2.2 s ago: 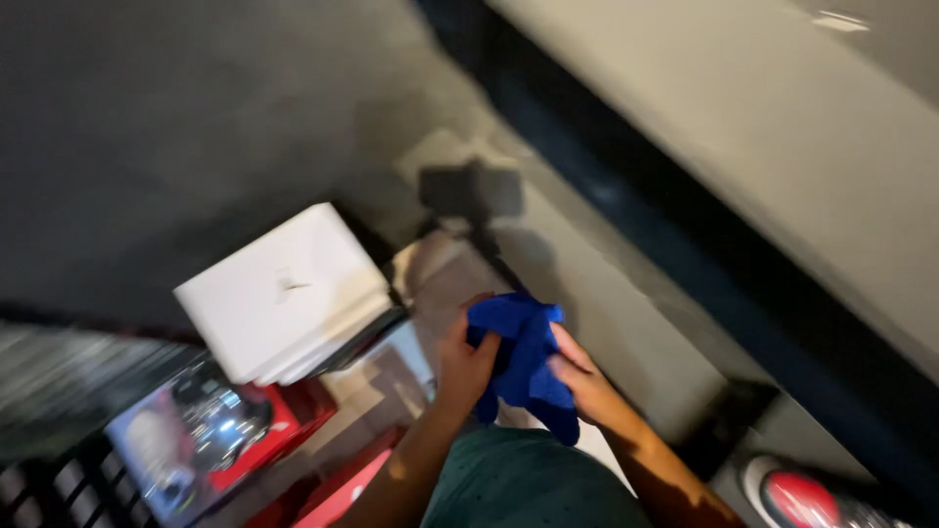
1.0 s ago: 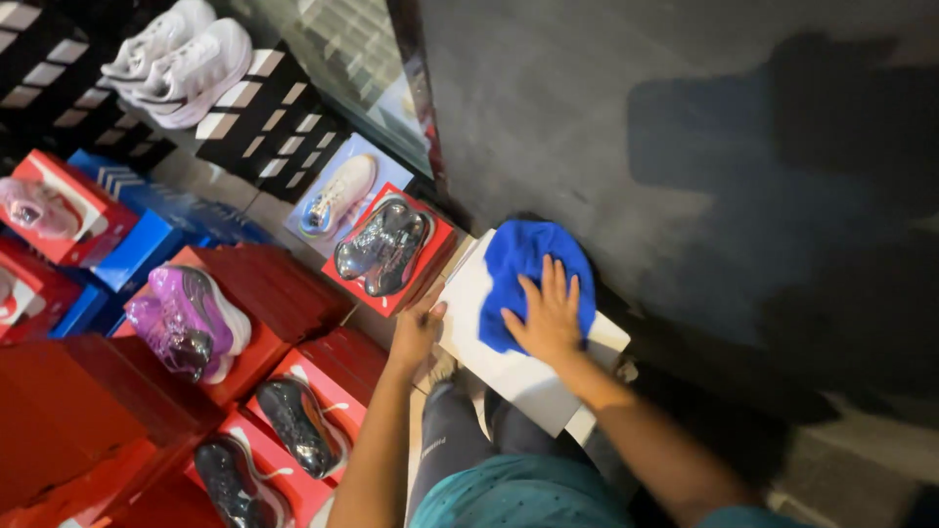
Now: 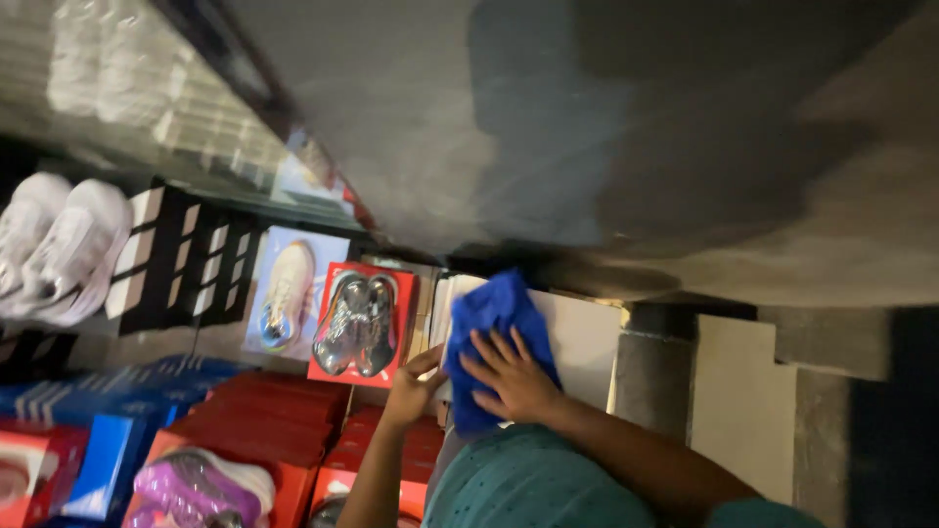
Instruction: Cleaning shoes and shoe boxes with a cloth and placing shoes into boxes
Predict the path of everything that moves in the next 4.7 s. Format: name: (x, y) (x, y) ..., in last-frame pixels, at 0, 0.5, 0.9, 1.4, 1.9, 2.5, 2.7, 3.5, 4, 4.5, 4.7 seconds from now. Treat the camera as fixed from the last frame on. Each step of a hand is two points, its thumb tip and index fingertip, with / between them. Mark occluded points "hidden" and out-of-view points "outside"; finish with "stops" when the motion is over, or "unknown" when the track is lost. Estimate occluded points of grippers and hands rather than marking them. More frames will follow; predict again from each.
blue cleaning cloth: (499, 346) (548, 339) (588, 337) (587, 330) (577, 274) (590, 300) (509, 284) (482, 324) (492, 318) (488, 333) (482, 329)
white Jordan shoe box: (531, 352) (531, 352) (526, 319) (522, 307) (538, 319) (535, 342) (543, 347) (543, 337) stops
left hand: (456, 368)/(452, 351) (450, 360)/(449, 342) (461, 300)/(436, 279) (457, 288)/(431, 270) (482, 290)/(454, 269) (481, 304)/(460, 284) (487, 308)/(468, 294) (522, 331)/(517, 292) (501, 257)/(485, 249) (491, 275)/(475, 266) (487, 277)/(469, 263)
right hand: (472, 398)/(457, 359) (518, 383)/(510, 347) (588, 319)/(610, 312) (587, 304)/(594, 302) (563, 268)/(579, 275) (562, 260)/(567, 277) (492, 264)/(498, 274) (517, 331)/(508, 321) (560, 329)/(569, 289) (558, 327)/(563, 286) (554, 329)/(559, 288)

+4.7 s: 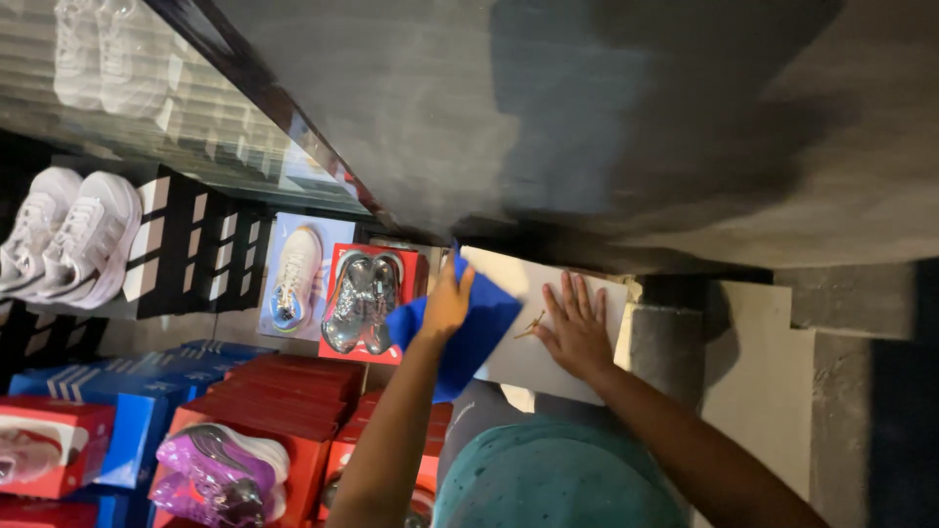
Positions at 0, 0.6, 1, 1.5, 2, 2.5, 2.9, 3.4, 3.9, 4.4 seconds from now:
blue cleaning cloth: (461, 323) (489, 338) (444, 324) (499, 402) (480, 384) (464, 361) (541, 404) (476, 354) (534, 348) (546, 357)
left hand: (471, 271)/(455, 254) (554, 337)/(548, 298) (468, 321)/(445, 298) (492, 406)/(487, 392) (468, 378)/(459, 380) (455, 352)/(424, 357) (529, 392)/(525, 396) (515, 384)/(496, 350) (453, 308)/(436, 291) (447, 307)/(429, 289)
right hand: (534, 332)/(545, 290) (565, 316)/(570, 281) (535, 346)/(540, 299) (519, 352)/(533, 289) (523, 342)/(541, 284) (527, 338)/(544, 281) (524, 346)/(545, 283) (561, 304)/(568, 270) (528, 386)/(521, 354) (534, 393)/(545, 353)

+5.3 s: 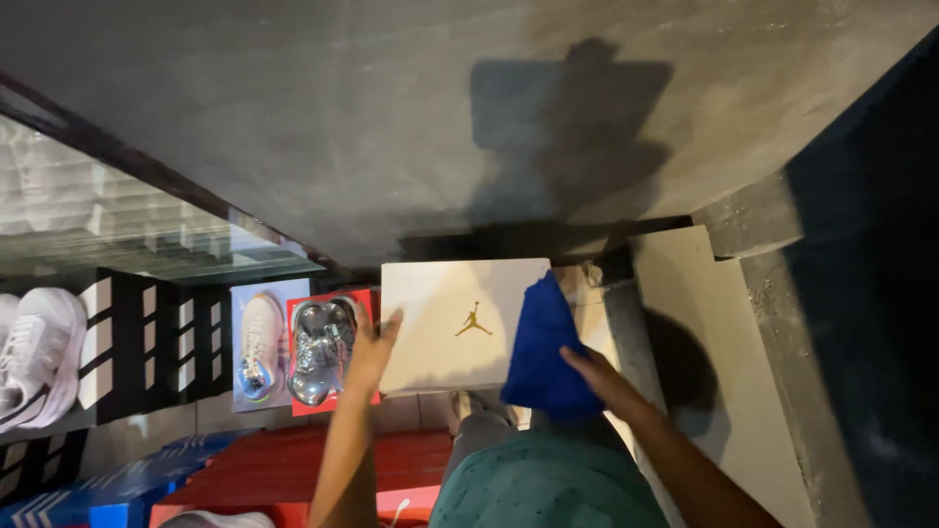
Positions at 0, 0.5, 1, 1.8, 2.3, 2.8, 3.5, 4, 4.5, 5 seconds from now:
blue cleaning cloth: (547, 352) (543, 265) (502, 295) (502, 226) (459, 242) (432, 248) (471, 250) (451, 271) (620, 287) (618, 280)
white Jordan shoe box: (467, 324) (480, 314) (484, 315) (488, 308) (481, 313) (482, 311) (484, 311) (497, 309) (497, 309) (531, 312)
black plastic-wrapped sneaker with white swoosh: hidden (450, 349) (450, 349) (450, 349) (450, 349) (450, 349) (450, 349) (450, 349) (502, 315) (518, 321)
left hand: (396, 316)/(367, 299) (362, 229)/(377, 221) (364, 224)/(370, 223) (363, 206)/(372, 213) (370, 204)/(381, 212) (366, 206)/(376, 213) (360, 214)/(374, 218) (368, 263)/(353, 246) (526, 328)/(518, 293) (518, 348)/(510, 316)
right hand: (553, 344)/(554, 346) (537, 297)/(546, 307) (526, 283)/(541, 260) (480, 254)/(479, 241) (457, 266)/(460, 249) (422, 285)/(407, 269) (463, 275)/(455, 250) (448, 298)/(422, 289) (657, 311)/(674, 231) (644, 294)/(642, 218)

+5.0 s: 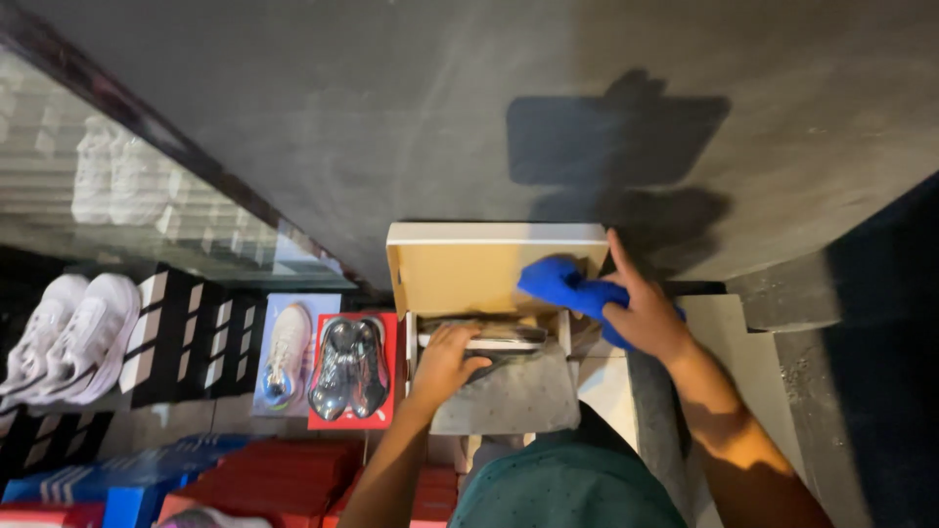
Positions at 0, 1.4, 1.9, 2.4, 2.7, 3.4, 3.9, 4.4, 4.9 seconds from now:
blue cleaning cloth: (584, 296) (498, 295) (450, 361) (601, 307) (522, 379) (501, 381) (443, 320) (496, 325) (489, 278)
white Jordan shoe box: (496, 329) (455, 501) stops
black plastic-wrapped sneaker with white swoosh: (484, 337) (464, 451) (445, 472) (469, 351) (431, 380) (408, 425) (464, 437) (465, 438) (463, 453)
left hand: (490, 364)/(481, 332) (382, 326)/(441, 322) (384, 325)/(436, 328) (396, 335)/(419, 301) (418, 336)/(437, 308) (418, 382)/(370, 323) (452, 401)/(444, 331) (398, 385)/(452, 338) (460, 409)/(442, 336)
right hand: (610, 310)/(606, 235) (492, 390)/(486, 330) (481, 418)/(460, 365) (601, 356)/(583, 304) (499, 428)/(512, 416) (471, 438)/(460, 398) (459, 393)/(434, 333) (543, 394)/(500, 321) (494, 386)/(506, 305)

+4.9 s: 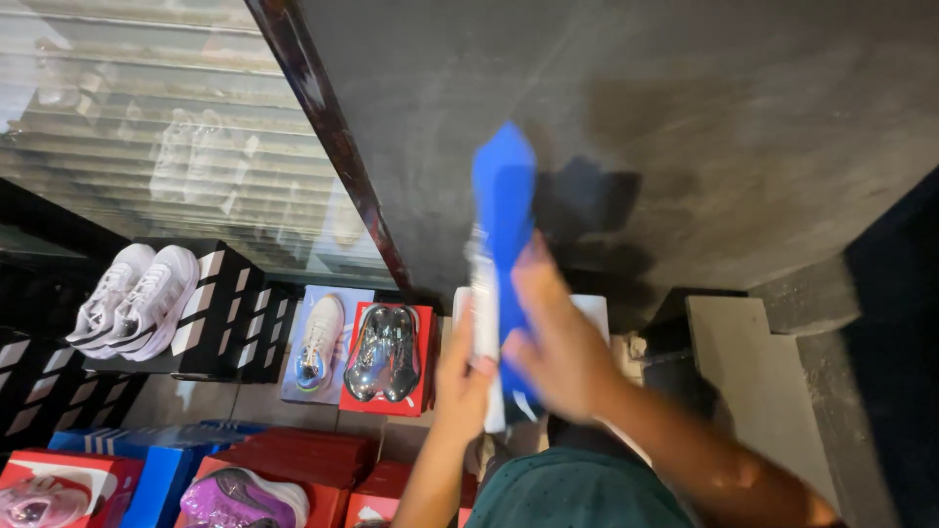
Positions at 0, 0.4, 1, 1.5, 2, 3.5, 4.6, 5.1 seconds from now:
blue cleaning cloth: (508, 235) (529, 296) (484, 295) (568, 350) (561, 251) (561, 323) (474, 299) (450, 382)
black plastic-wrapped sneaker with white swoosh: (491, 330) (426, 313) (493, 353) (438, 330) (551, 369) (493, 300) (465, 366) (472, 289)
left hand: (484, 360)/(465, 303) (407, 354)/(420, 311) (424, 350)/(458, 315) (395, 376)/(410, 322) (519, 368)/(504, 311) (461, 346)/(437, 300) (425, 346)/(473, 339) (432, 340)/(470, 321)
right hand: (515, 331)/(524, 260) (547, 343)/(529, 298) (525, 301)/(481, 248) (529, 368)/(513, 341) (563, 240)/(552, 223) (535, 373)/(543, 313) (496, 350)/(471, 301) (471, 434)/(447, 383)

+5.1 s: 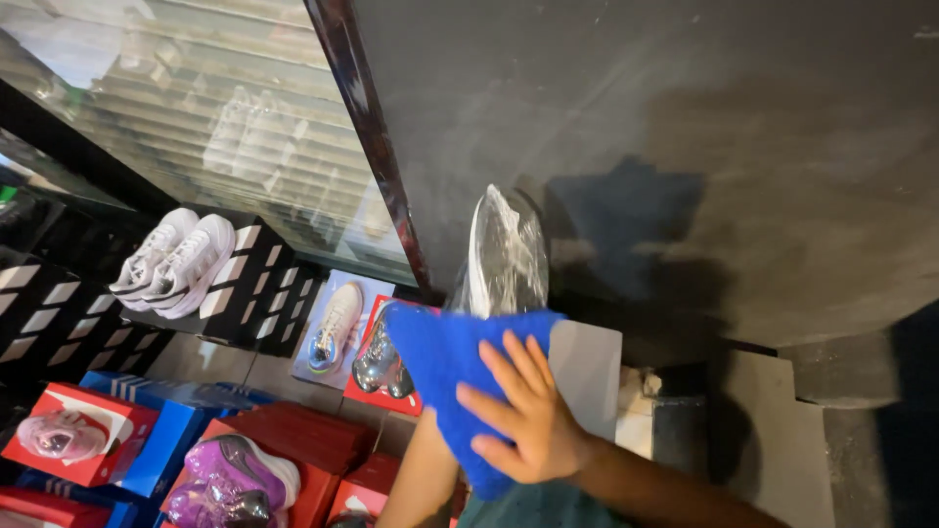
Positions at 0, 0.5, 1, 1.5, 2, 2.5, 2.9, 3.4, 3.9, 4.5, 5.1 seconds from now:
blue cleaning cloth: (469, 378) (588, 305) (611, 287) (678, 324) (604, 392) (612, 423) (682, 435) (655, 487) (657, 485) (645, 442) (735, 470)
white Jordan shoe box: (552, 378) (552, 378) (552, 378) (552, 378) (552, 378) (552, 378) (552, 378) (552, 378) (562, 340) (524, 234) (732, 122)
black plastic-wrapped sneaker with white swoosh: (502, 293) (520, 346) (541, 345) (592, 378) (541, 361) (562, 436) (536, 367) (518, 363) (543, 374) (534, 375) (676, 329)
left hand: (456, 338)/(495, 325) (475, 342)/(502, 334) (533, 381)/(511, 334) (570, 401)/(551, 352) (544, 405)/(511, 358) (496, 364)/(498, 358) (469, 354)/(466, 348) (454, 363)/(447, 361) (459, 356)/(446, 352) (459, 371)/(456, 382) (618, 267)/(599, 285)
right hand: (483, 433)/(467, 379) (577, 263)/(586, 214) (606, 322)/(641, 282) (591, 306)/(605, 275) (578, 364)/(575, 363) (548, 395)/(518, 369) (688, 408)/(675, 397) (639, 464)/(621, 420) (608, 424)/(615, 417) (594, 408)/(598, 398) (699, 403)/(708, 410)

